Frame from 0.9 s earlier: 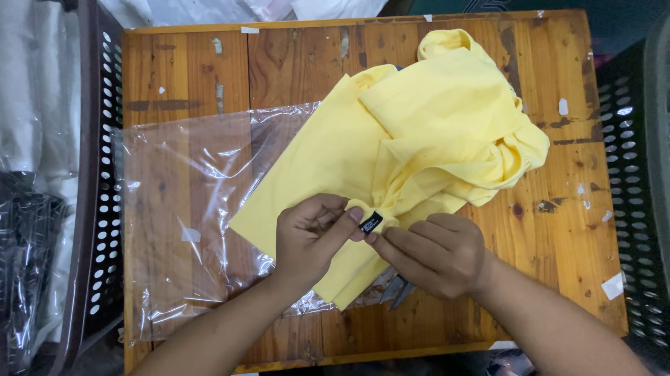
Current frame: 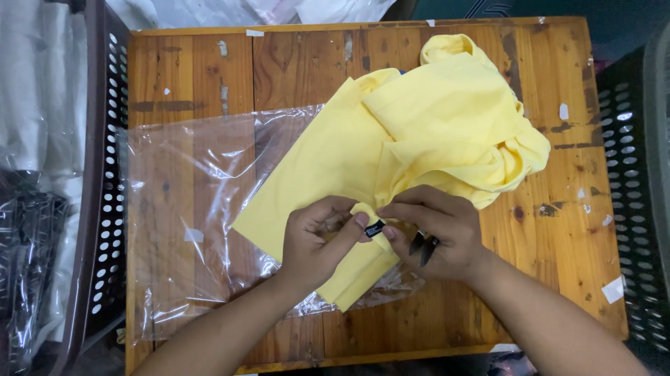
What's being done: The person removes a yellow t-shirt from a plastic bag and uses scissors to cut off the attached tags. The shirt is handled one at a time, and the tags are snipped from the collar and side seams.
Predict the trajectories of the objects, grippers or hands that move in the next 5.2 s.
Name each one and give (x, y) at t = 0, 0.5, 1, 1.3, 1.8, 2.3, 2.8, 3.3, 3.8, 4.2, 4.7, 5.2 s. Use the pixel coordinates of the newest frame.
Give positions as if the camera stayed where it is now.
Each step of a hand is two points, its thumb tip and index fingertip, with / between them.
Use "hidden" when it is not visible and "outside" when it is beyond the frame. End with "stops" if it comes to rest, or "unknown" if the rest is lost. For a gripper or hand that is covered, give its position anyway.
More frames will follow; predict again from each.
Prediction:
yellow t-shirt: (393, 165) (394, 165) (395, 164) (394, 165) (394, 165) (395, 164) (396, 164) (396, 165) (408, 171) (407, 177) (397, 201) (391, 225)
small black thread snips: (425, 245) (436, 218) (400, 221) (396, 222) (394, 222) (393, 222) (393, 223) (501, 192) (652, 149) (611, 148) (521, 131) (502, 145)
left hand: (365, 219)/(365, 213) (377, 235)/(374, 221) (377, 232)/(371, 220) (378, 234)/(372, 222) (377, 231)/(372, 221) (380, 233)/(374, 221) (380, 234)/(372, 222) (361, 215)/(366, 233) (391, 244)/(388, 209) (382, 235)/(387, 204) (361, 312)/(376, 278) (373, 220)/(377, 174)
right hand: (387, 220)/(380, 211) (404, 206)/(397, 209) (408, 203)/(410, 233) (404, 199)/(415, 233) (402, 200)/(415, 233) (401, 201)/(416, 231) (401, 202)/(416, 232) (393, 273)/(431, 224) (615, 109)/(632, 145) (597, 114)/(597, 153) (470, 158)/(530, 109) (472, 142)/(491, 151)

